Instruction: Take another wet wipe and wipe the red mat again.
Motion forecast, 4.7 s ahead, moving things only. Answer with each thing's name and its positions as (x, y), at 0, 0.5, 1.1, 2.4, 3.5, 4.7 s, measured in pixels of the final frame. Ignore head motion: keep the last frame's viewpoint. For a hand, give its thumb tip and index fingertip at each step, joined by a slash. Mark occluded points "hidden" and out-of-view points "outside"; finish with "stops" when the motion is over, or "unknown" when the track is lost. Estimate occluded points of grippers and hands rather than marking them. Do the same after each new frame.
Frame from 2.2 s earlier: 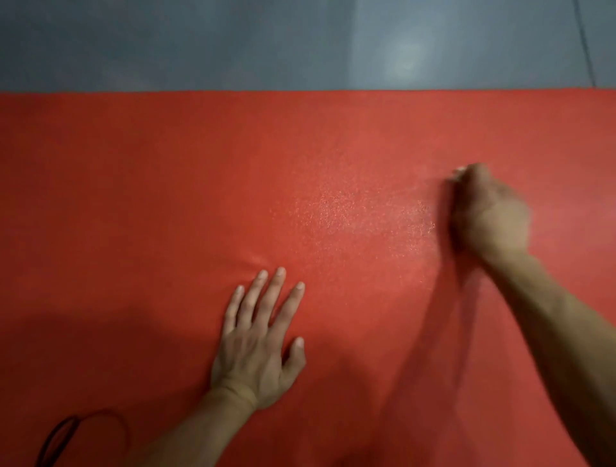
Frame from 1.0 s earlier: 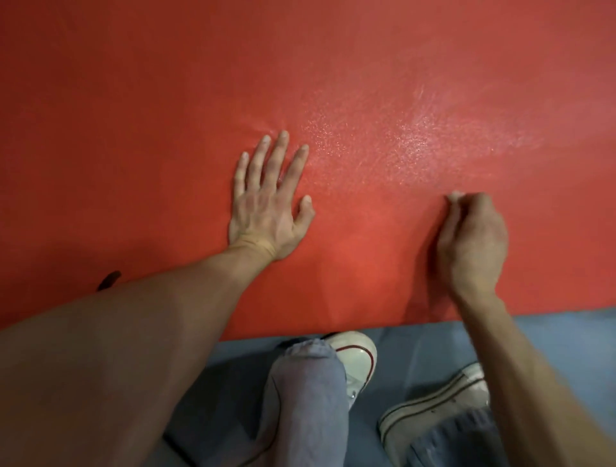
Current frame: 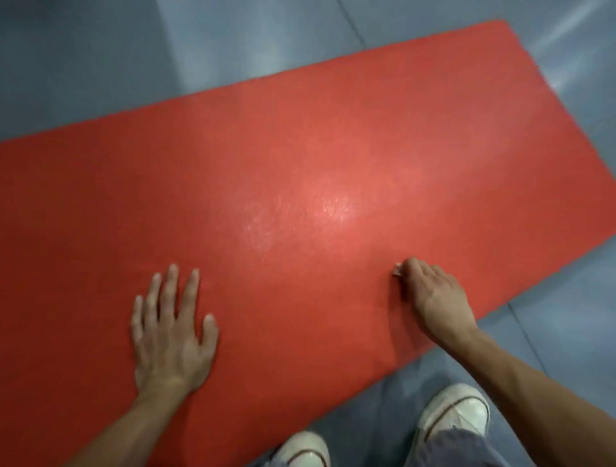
white wet wipe: (398, 270) (435, 249) (450, 242) (507, 115) (421, 60) (401, 255)
left hand: (207, 316)/(189, 273) (210, 314)/(190, 272) (363, 208)/(358, 183) (381, 161)/(375, 138) (377, 167)/(375, 140) (348, 248)/(352, 225)
right hand: (405, 274)/(409, 279) (438, 247)/(445, 254) (458, 241)/(465, 250) (512, 113)/(514, 126) (425, 55)/(429, 65) (405, 257)/(411, 269)

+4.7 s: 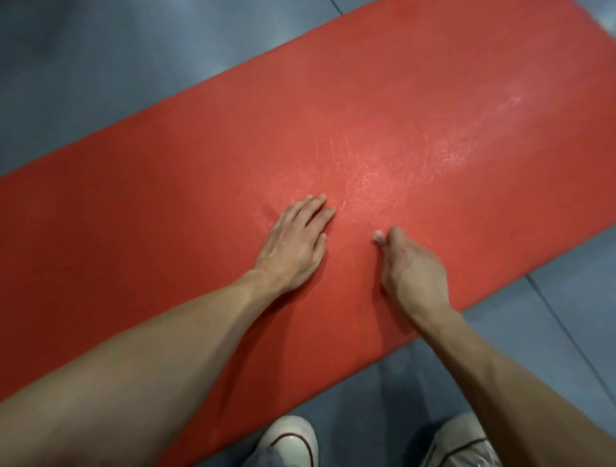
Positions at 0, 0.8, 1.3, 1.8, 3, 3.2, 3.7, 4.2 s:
white wet wipe: (379, 237) outside hidden hidden hidden hidden hidden hidden
left hand: (322, 234)/(328, 210) outside/(4, 230) unknown
right hand: (383, 238)/(391, 250) outside unknown

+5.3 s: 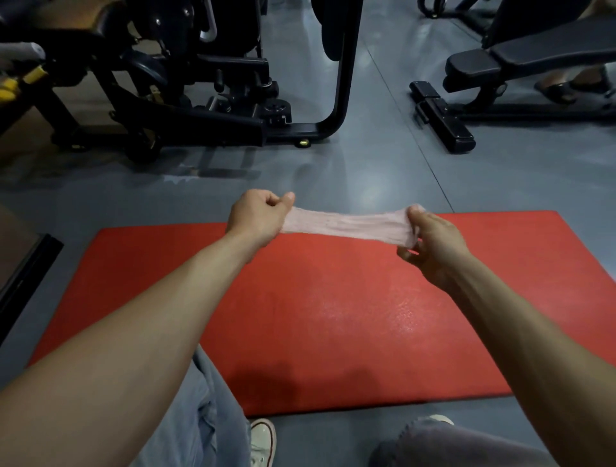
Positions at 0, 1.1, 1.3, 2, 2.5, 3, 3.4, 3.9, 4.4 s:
white wet wipe: (348, 225) (334, 219) (323, 233) (334, 211) (391, 295) (393, 244) (377, 256) (354, 236) (356, 231)
left hand: (292, 192)/(281, 218) (323, 209)/(316, 212) (303, 225)/(297, 222) (309, 186)/(328, 208) (281, 286)/(280, 292) (283, 253)/(276, 241) (286, 252)/(278, 238) stops
right hand: (406, 210)/(404, 217) (353, 212)/(347, 220) (340, 229)/(345, 232) (334, 200)/(337, 205) (394, 291)/(393, 299) (391, 242)/(396, 250) (379, 262)/(378, 259) (356, 242)/(355, 238) (359, 236)/(360, 234)

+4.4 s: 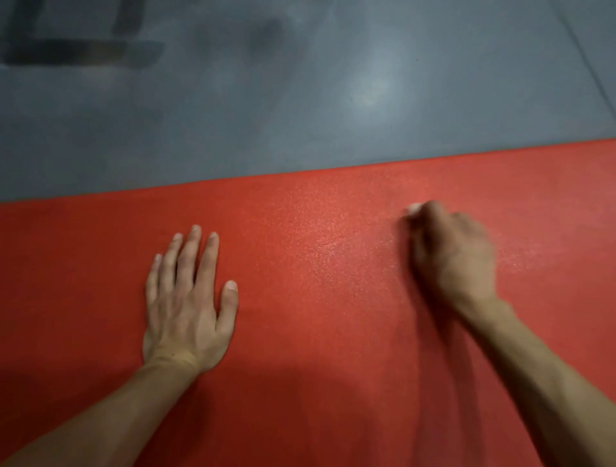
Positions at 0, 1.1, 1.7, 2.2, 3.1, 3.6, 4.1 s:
white wet wipe: (413, 210) (429, 151) (483, 145) (496, 178) (598, 232) (472, 265) outside
left hand: (227, 281)/(207, 235) (225, 280)/(206, 235) (224, 282)/(206, 236) (228, 282)/(208, 235) (224, 279)/(207, 233) (230, 281)/(210, 233) (229, 299)/(210, 256)
right hand: (420, 222)/(423, 218) (431, 147)/(442, 156) (492, 153)/(497, 153) (507, 185)/(508, 186) (615, 239)/(603, 236) (483, 275)/(475, 271) outside

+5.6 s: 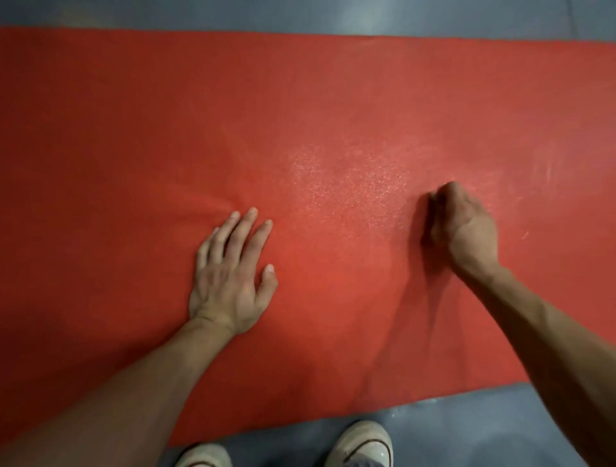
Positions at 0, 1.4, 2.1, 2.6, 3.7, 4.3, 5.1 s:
white wet wipe: (433, 197) hidden (256, 89) hidden (246, 109) (182, 313) (136, 359)
left hand: (266, 267)/(262, 220) (153, 263)/(135, 221) (152, 266)/(137, 222) (153, 266)/(138, 223) (155, 267)/(138, 224) (177, 310)/(176, 290) (127, 354)/(138, 345)
right hand: (435, 199)/(442, 205) (216, 297)/(214, 297) (241, 85)/(256, 85) (243, 54)/(258, 52) (242, 82)/(263, 91) (176, 296)/(187, 308) (208, 408)/(208, 414)

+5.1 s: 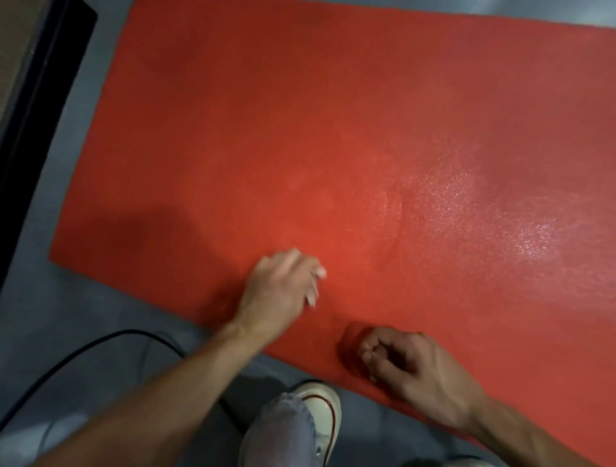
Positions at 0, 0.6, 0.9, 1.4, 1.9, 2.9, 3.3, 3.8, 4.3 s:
white wet wipe: (315, 287) (324, 203) (359, 234) (331, 180) (364, 164) (388, 227) (482, 368) (488, 425) (396, 390)
left hand: (311, 280)/(318, 277) (323, 201)/(325, 195) (346, 235)/(356, 236) (322, 180)/(332, 183) (356, 163)/(363, 164) (388, 218)/(403, 221) (464, 364)/(476, 374) (460, 412)/(466, 421) (348, 370)/(377, 394)
right hand: (368, 357)/(367, 362) (379, 331)/(378, 339) (387, 288)/(384, 295) (396, 278)/(393, 285) (400, 294)/(398, 303) (569, 391)/(554, 393) (607, 372)/(592, 372) outside outside

